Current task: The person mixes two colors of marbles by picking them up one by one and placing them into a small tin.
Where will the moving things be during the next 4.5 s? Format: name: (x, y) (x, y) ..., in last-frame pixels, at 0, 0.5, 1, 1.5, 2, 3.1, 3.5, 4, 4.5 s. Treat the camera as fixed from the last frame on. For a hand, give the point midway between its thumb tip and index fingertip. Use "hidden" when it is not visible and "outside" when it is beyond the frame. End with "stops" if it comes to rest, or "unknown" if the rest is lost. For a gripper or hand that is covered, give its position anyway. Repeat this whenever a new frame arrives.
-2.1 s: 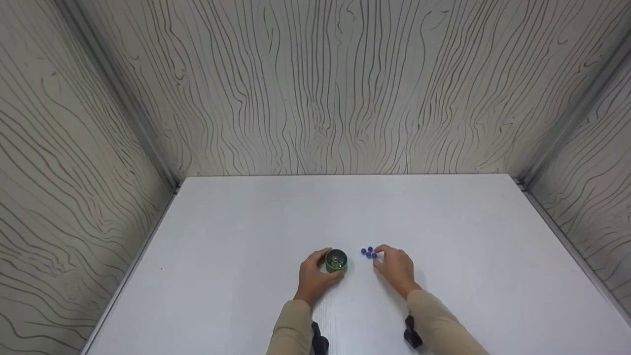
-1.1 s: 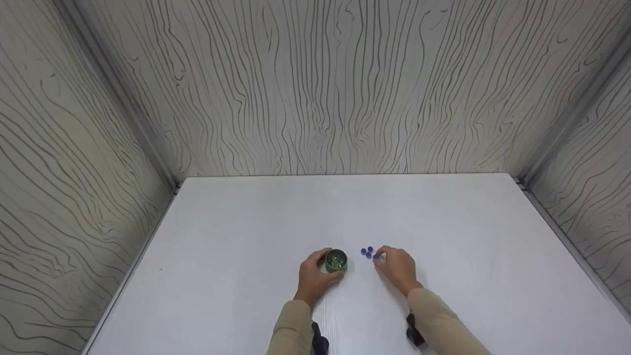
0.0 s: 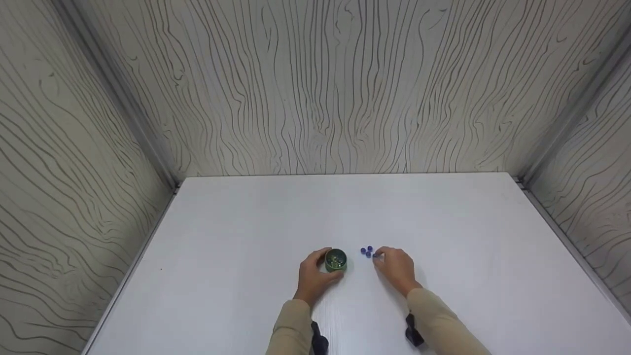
blue marble: (376, 255) (376, 257) (374, 257) (370, 256) (367, 255) (355, 256) (352, 255) (347, 256) (345, 257)
right hand: (383, 266) (383, 267) (382, 268) (377, 266) (375, 265) (361, 264) (359, 265) (355, 265) (352, 266)

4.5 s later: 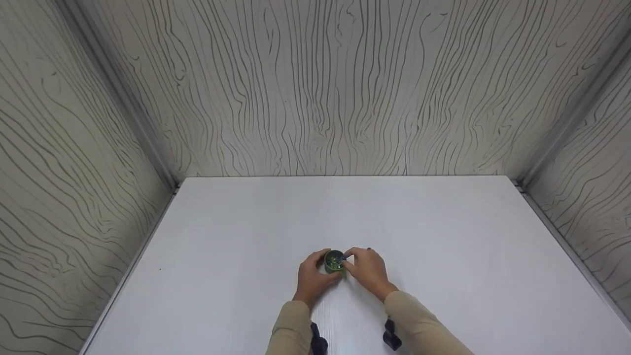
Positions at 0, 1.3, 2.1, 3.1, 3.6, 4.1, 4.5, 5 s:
right hand: (351, 268) (348, 272) (350, 271) (366, 266) (376, 264) stops

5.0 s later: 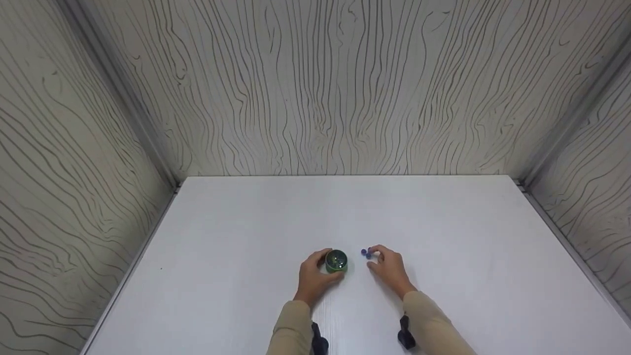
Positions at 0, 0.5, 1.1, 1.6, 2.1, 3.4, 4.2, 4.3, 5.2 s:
blue marble: (369, 256) (368, 258) (367, 259) (368, 259) (369, 262) (359, 259) (352, 259) (350, 259) (345, 258)
right hand: (375, 265) (374, 268) (373, 270) (373, 270) (375, 271) (366, 269) (358, 267) (357, 268) (352, 267)

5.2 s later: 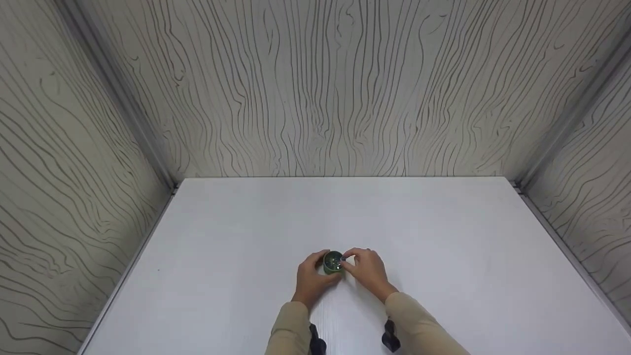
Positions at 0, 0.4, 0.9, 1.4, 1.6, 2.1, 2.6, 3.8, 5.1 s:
right hand: (350, 268) (348, 270) (346, 272) (347, 274) (347, 273) (352, 271) (359, 270) (374, 265) (376, 263)

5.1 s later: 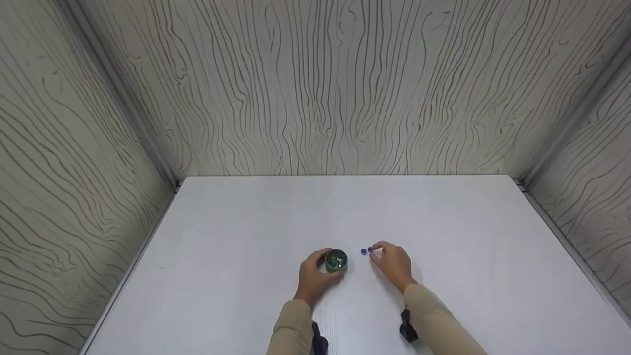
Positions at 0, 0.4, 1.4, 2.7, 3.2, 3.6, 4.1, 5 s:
blue marble: (370, 249) (370, 249) (370, 249) (371, 251) (371, 252) (368, 253) (366, 258) (360, 261)
right hand: (379, 261) (379, 260) (379, 258) (378, 261) (377, 262) (375, 264) (372, 268) (366, 271)

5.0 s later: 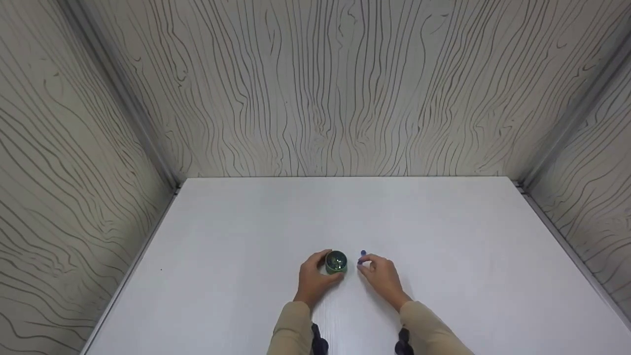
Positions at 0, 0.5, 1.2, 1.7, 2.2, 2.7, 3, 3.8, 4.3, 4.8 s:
blue marble: (360, 262) (355, 262) (350, 260) (348, 260) (345, 260) (344, 260) (343, 261) (344, 262) (343, 262) hidden
right hand: (365, 272) (359, 271) (356, 269) stops

